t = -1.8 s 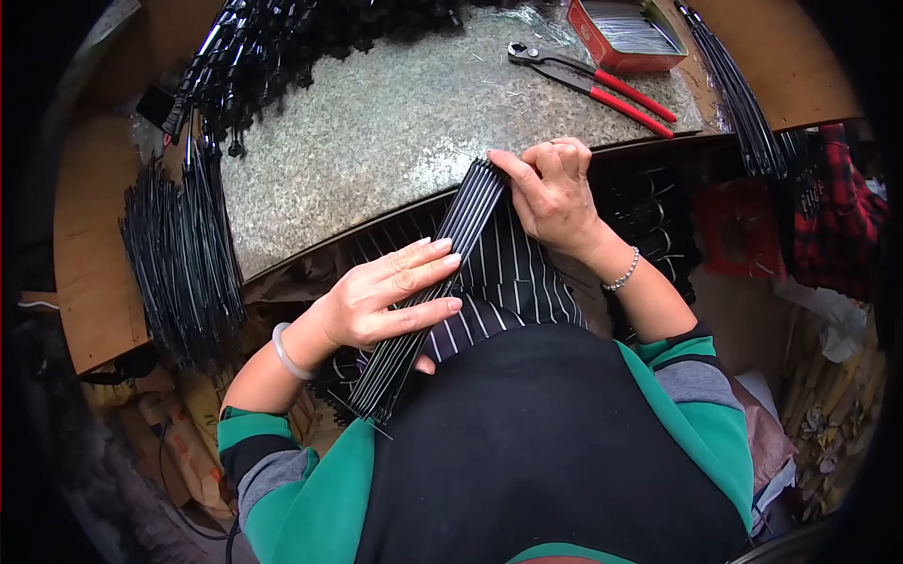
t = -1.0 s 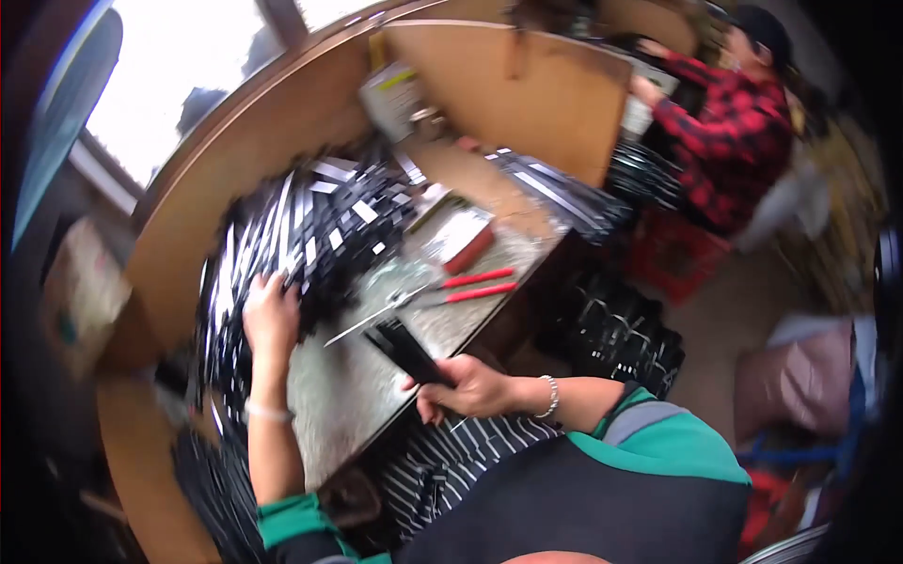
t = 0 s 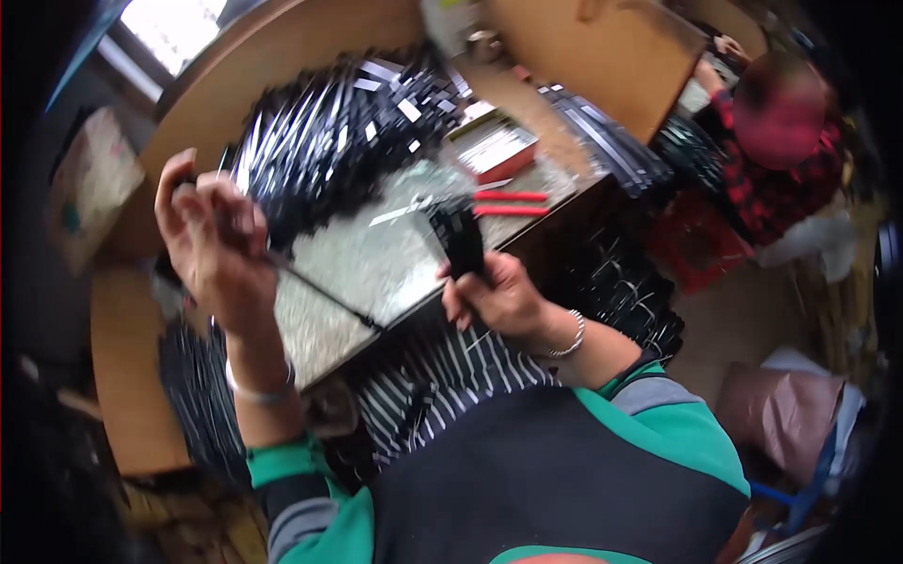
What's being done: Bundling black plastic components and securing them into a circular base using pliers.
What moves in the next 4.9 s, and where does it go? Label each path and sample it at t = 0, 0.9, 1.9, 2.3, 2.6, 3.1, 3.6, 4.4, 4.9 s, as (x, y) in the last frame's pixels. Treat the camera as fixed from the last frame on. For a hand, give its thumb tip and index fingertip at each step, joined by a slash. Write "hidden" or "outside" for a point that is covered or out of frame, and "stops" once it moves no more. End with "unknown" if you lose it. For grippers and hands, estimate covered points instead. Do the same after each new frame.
bundle of black umbrella ribs: (466, 257) (368, 296) (365, 293) (353, 299) (358, 295) (362, 297) (362, 294) (353, 309) (356, 311)
metal umbrella shaft with round black hub: (289, 268) (315, 331) (330, 322) (338, 323) (348, 322) (352, 309) (353, 303) (343, 309) (348, 309)
left hand: (179, 201)/(193, 154) (271, 287)/(256, 246) (292, 280)/(286, 247) (288, 289)/(302, 250) (278, 273)/(310, 240) (307, 273)/(305, 247) (310, 278)/(310, 254) (308, 289)/(305, 260) (311, 297)/(315, 255)
right hand: (456, 278)/(439, 273) (365, 316)/(358, 322) (358, 311)/(356, 313) (356, 307)/(346, 299) (358, 310)/(343, 300) (364, 307)/(365, 289) (365, 296)/(355, 283) (364, 304)/(360, 287) (367, 298)/(362, 286)

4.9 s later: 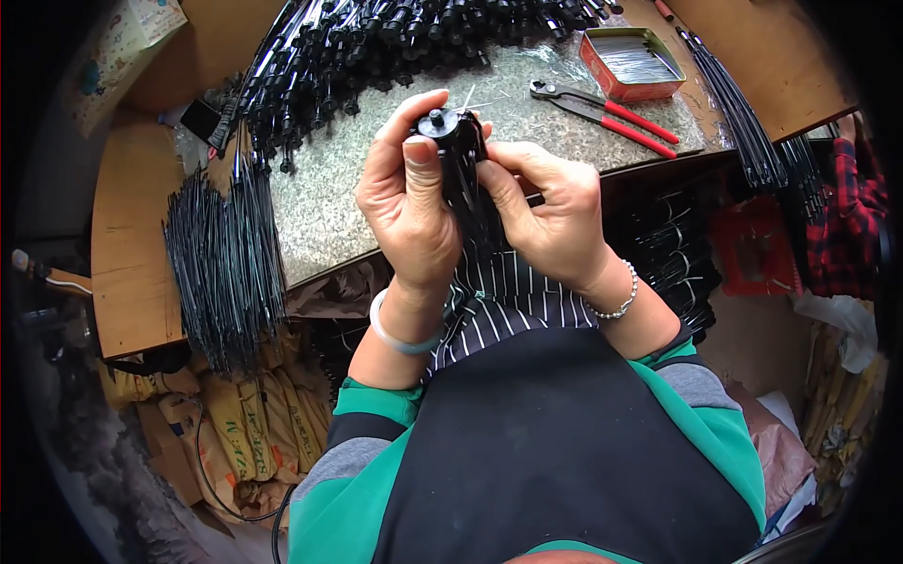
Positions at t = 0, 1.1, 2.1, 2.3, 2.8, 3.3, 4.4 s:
bundle of black umbrella ribs: (468, 183) (440, 214) (458, 253) (410, 218) (397, 201) (403, 194) (413, 231)
metal umbrella shaft with round black hub: (457, 176) (427, 199) (454, 242) (404, 200) (391, 184) (398, 175) (409, 216)
red-handled pliers: (601, 113) (601, 113) (601, 113) (608, 111) (592, 142) (541, 162) (538, 262)
left hand: (419, 143)/(433, 90) (486, 176)/(476, 147) (487, 213)/(488, 177) (450, 173)/(454, 143) (428, 165)/(424, 142) (437, 160)/(428, 136) (466, 204)/(469, 173)
right hand: (482, 170)/(480, 153) (463, 251)/(476, 178) (556, 202)/(569, 254) (623, 133)/(636, 121) (617, 189)/(610, 158) (602, 196)/(616, 168) (586, 343)/(567, 311)

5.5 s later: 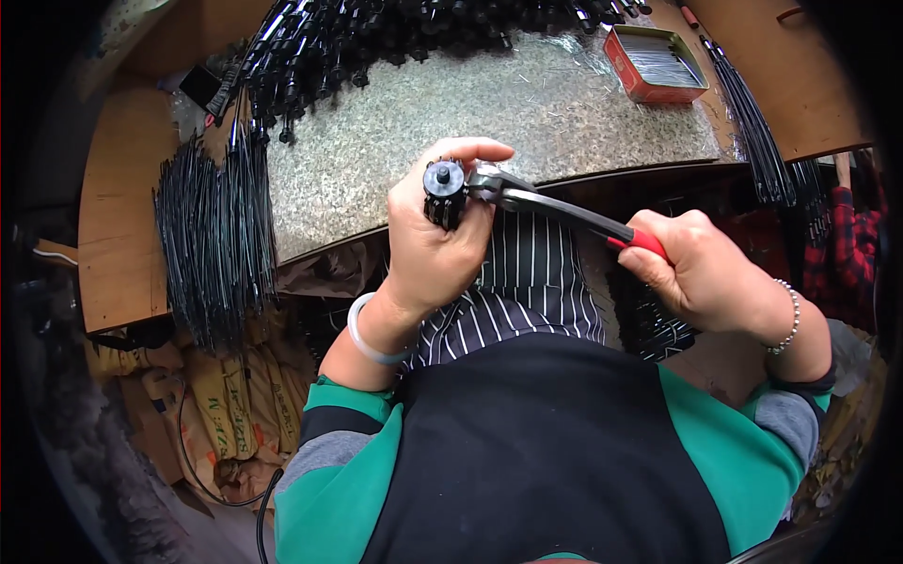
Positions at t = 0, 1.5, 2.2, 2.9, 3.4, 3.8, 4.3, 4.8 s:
bundle of black umbrella ribs: (446, 209) (480, 72) (497, 73) (504, 76) (517, 84) (510, 85) (503, 92) (491, 71)
metal umbrella shaft with round black hub: (444, 188) outside outside outside (458, 3) outside outside outside
red-handled pliers: (571, 214) (639, 128) stops
left hand: (479, 186)/(496, 147) (499, 27)/outside outside (465, 4)/outside (480, 26)/outside outside (504, 20)/outside (513, 28)/outside
right hand: (619, 266)/(637, 254) (478, 119)/outside (508, 52)/(527, 5) (522, 91)/(536, 72) (539, 107)/(528, 55) (514, 108)/(524, 54) (526, 95)/(523, 36) (509, 90)/(532, 19)

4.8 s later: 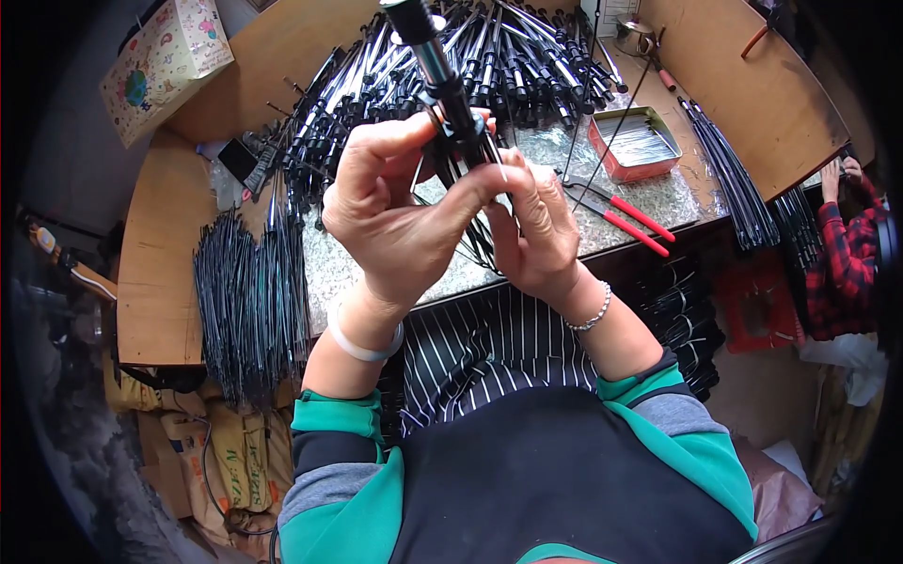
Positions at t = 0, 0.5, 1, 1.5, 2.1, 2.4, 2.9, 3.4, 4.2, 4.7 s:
bundle of black umbrella ribs: (477, 197) (503, 193) (480, 216) (476, 203) (482, 205) (479, 203) (474, 204) (475, 193) (468, 258) (480, 330)
metal umbrella shaft with round black hub: (459, 124) (495, 113) (460, 137) (446, 130) (455, 129) (453, 131) (443, 136) (450, 131) (422, 208) (491, 324)
left hand: (488, 167)/(438, 122) (240, 424)/(125, 432) (462, 173)/(407, 46) (472, 162)/(455, 95) (469, 166)/(458, 93) (472, 165)/(464, 98) (476, 158)/(455, 103) (422, 158)/(442, 75) (499, 226)/(467, 164) (519, 317)/(515, 258)
right hand: (496, 202)/(505, 151) (507, 178)/(495, 109) (488, 196)/(452, 165) (483, 204)/(491, 190) (491, 208)/(487, 186) (486, 208)/(487, 186) (483, 208)/(489, 189) (475, 206)/(487, 185) (476, 313)/(489, 263) (497, 333)/(509, 319)

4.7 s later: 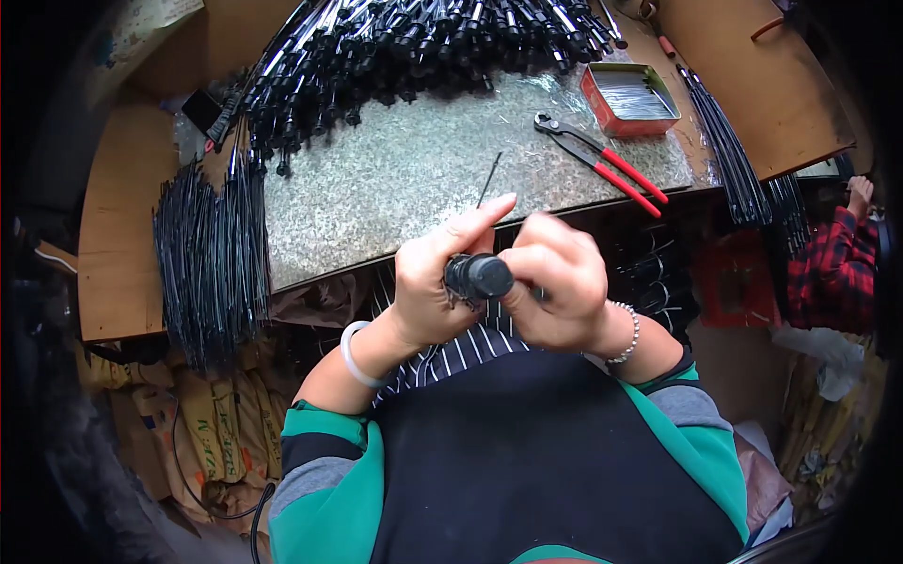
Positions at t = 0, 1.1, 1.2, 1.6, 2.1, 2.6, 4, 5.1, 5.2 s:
bundle of black umbrella ribs: (460, 282) (403, 232) (404, 233) (409, 245) (415, 252) (422, 250) (716, 126) hidden hidden
metal umbrella shaft with round black hub: (473, 276) (388, 195) (389, 196) (395, 212) (404, 221) (410, 218) (709, 112) hidden hidden
red-handled pliers: (598, 159) (505, 197) (507, 210) (502, 247) (511, 281) (507, 250) (553, 167) (576, 150) (582, 148)
bundle of black umbrella ribs: hidden hidden hidden hidden hidden hidden hidden (214, 211) (194, 202)
left hand: (504, 269)/(502, 201) (426, 180)/(437, 158) (430, 183)/(443, 161) (438, 204)/(451, 174) (451, 218)/(462, 184) (456, 211)/(473, 187) (510, 208)/(508, 176) (223, 223)/(205, 227) (208, 218)/(191, 223)
right hand: (480, 287)/(494, 270) (571, 238)/(569, 204) (573, 248)/(585, 224) (553, 298)/(538, 242) (555, 347)/(524, 301) (550, 287)/(527, 244) (722, 163)/(732, 143) (614, 170)/(619, 142) (620, 168)/(626, 141)

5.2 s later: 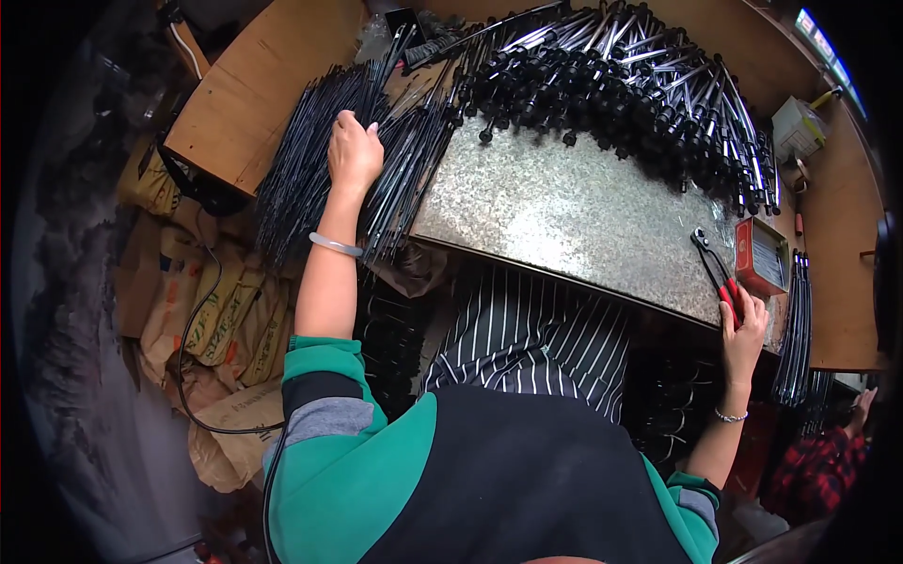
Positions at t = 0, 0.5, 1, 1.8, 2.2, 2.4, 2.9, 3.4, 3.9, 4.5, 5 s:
red-handled pliers: (718, 276) (716, 273) (744, 312) stops
bundle of black umbrella ribs: (370, 102) (288, 58) (624, 103) (646, 261) (620, 282) (626, 303) (661, 278) (679, 267) (679, 262) stops
left hand: (374, 125)/(352, 117) (317, 75)/(300, 81) (638, 158)/(625, 117) (594, 340)/(597, 351) (578, 354)/(569, 383) (581, 374)/(569, 405) (602, 411)/(609, 416) (646, 282)/(625, 164) (705, 188)/(705, 122) (696, 175)/(694, 101) (690, 177)/(690, 110)
right hand: (728, 305)/(741, 287) (723, 300)/(741, 280) (627, 211)/(691, 95) (683, 184)/(697, 177) (686, 279)/(709, 252) (687, 315)/(685, 313) (630, 351)/(608, 346) (662, 388)/(636, 385) (666, 389)/(643, 345) (691, 355)/(667, 321) (691, 354)/(664, 321)

